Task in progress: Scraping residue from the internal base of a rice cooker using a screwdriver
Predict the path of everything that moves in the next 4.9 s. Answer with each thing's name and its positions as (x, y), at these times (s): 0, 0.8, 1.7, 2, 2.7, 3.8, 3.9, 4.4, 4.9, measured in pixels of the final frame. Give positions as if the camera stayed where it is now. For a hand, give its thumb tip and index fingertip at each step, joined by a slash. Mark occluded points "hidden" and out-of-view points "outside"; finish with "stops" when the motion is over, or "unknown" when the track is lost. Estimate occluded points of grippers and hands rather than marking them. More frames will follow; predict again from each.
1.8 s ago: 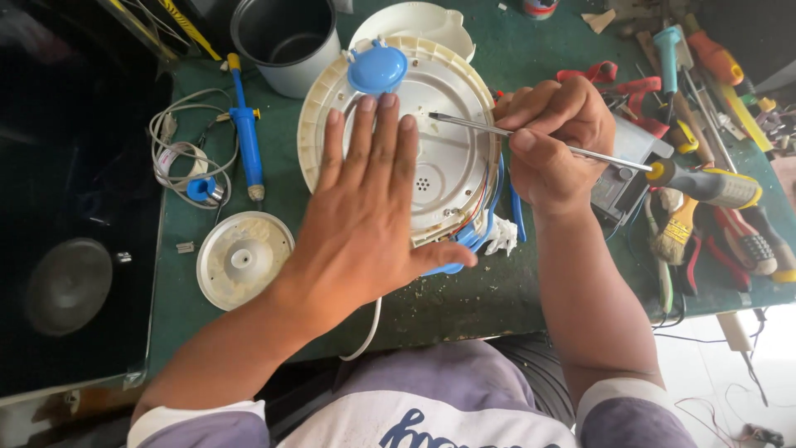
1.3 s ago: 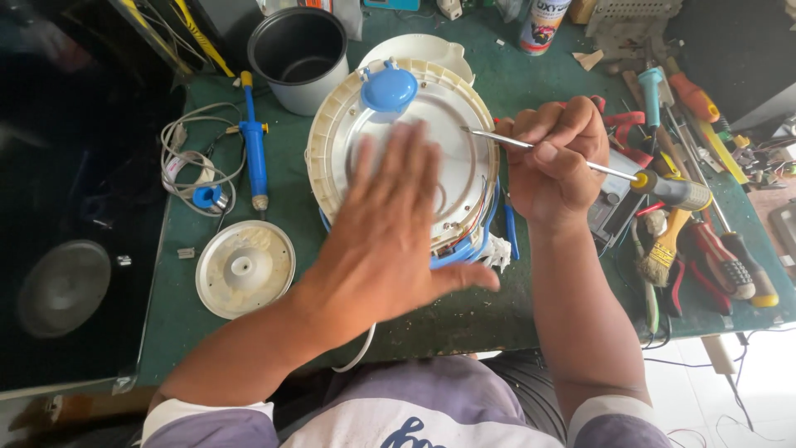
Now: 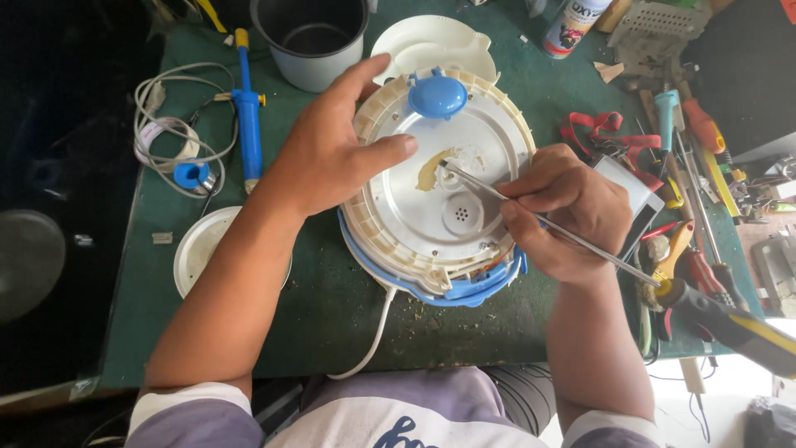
long screwdriver with black and yellow handle: (622, 265) (531, 230) (526, 231) (528, 238) (530, 241) (526, 235) (530, 232) (525, 233) (521, 234)
white and blue rice cooker: (440, 187) (418, 162) (414, 167) stops
left hand: (407, 144)/(388, 58) (412, 144)/(399, 77) stops
right hand: (503, 201)/(531, 208) (482, 197)/(503, 206) (475, 197)/(497, 206) (473, 198)/(497, 206) (477, 197)/(495, 201) (476, 199)/(500, 208) stops

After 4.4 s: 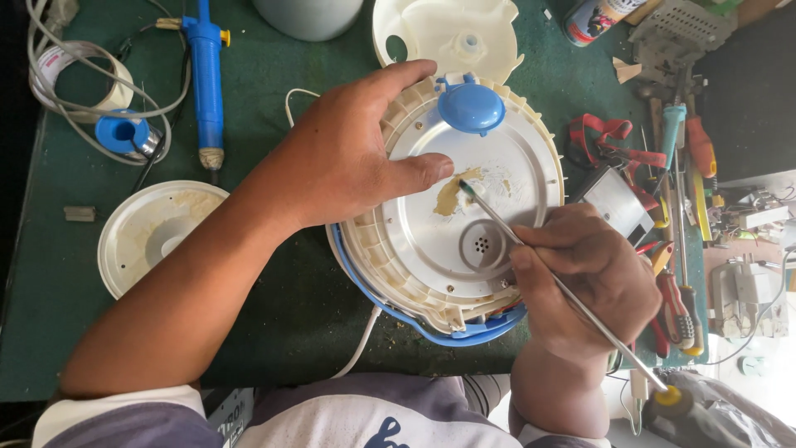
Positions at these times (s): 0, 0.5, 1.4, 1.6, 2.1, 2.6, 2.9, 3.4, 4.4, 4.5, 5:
long screwdriver with black and yellow handle: (577, 302) (573, 304) (585, 315) (574, 313) (576, 314) (576, 319) (583, 326) (584, 325) (567, 322) (577, 329) (582, 329)
right hand: (520, 252)/(549, 264) (516, 253)/(549, 270) (521, 261)/(551, 274) (516, 260)/(547, 274) (515, 261)/(542, 274) (516, 264)/(545, 274) (516, 264)/(542, 286) (515, 263)/(541, 283) (510, 260)/(538, 285) (513, 267)/(544, 287) (515, 270)/(546, 287)

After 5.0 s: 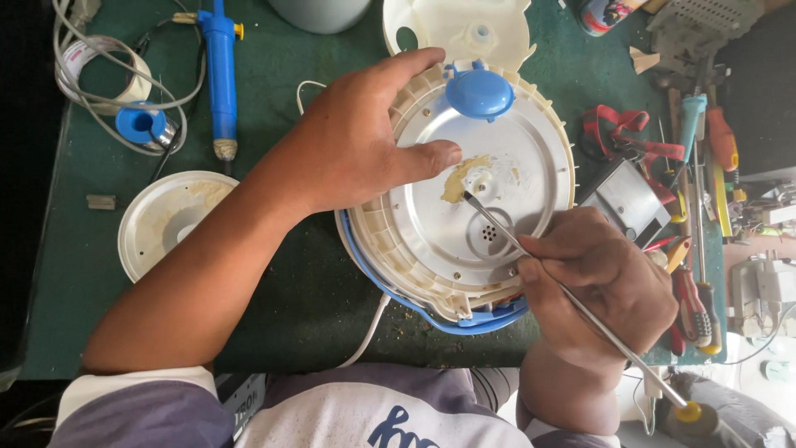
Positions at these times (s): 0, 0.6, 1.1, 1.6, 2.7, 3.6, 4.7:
long screwdriver with black and yellow handle: (587, 314) (574, 309) (577, 318) (582, 320) (570, 314) (572, 311) (562, 315)
right hand: (520, 255)/(551, 272) (514, 261)/(545, 276) (515, 265)/(545, 282) (516, 268)/(547, 280) (508, 264)/(542, 277) stops

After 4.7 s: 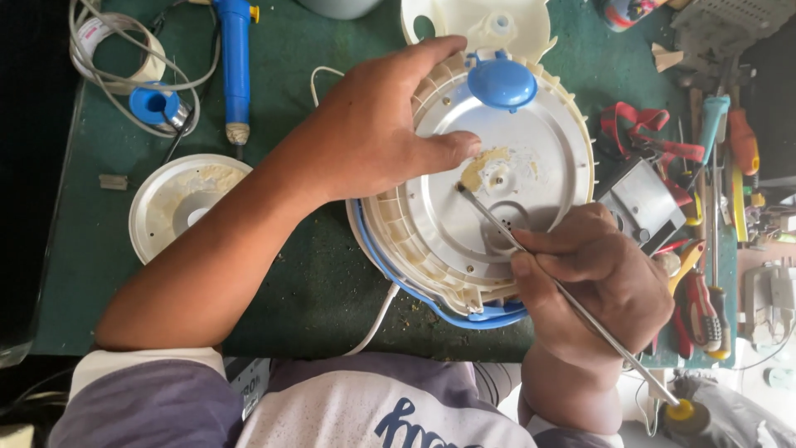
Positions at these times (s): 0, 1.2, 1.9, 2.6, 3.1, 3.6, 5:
long screwdriver with black and yellow handle: (580, 310) (604, 318) (580, 304) (605, 315) (607, 312) (602, 312) (585, 309)

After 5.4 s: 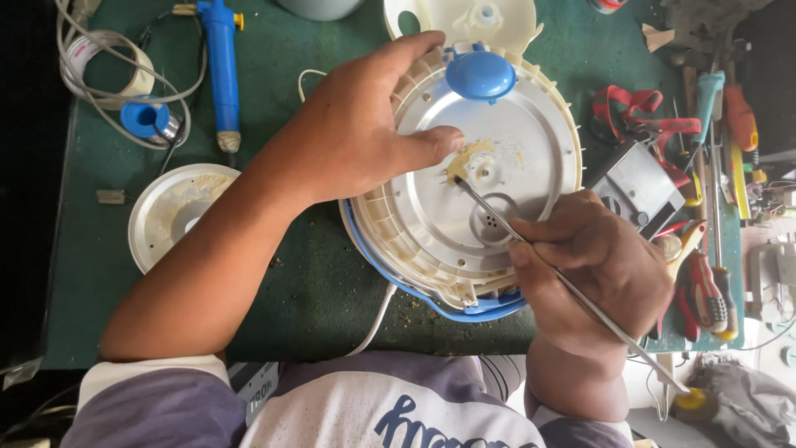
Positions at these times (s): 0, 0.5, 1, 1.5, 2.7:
long screwdriver with black and yellow handle: (585, 300) (569, 292) (577, 294) (588, 301) (577, 296)

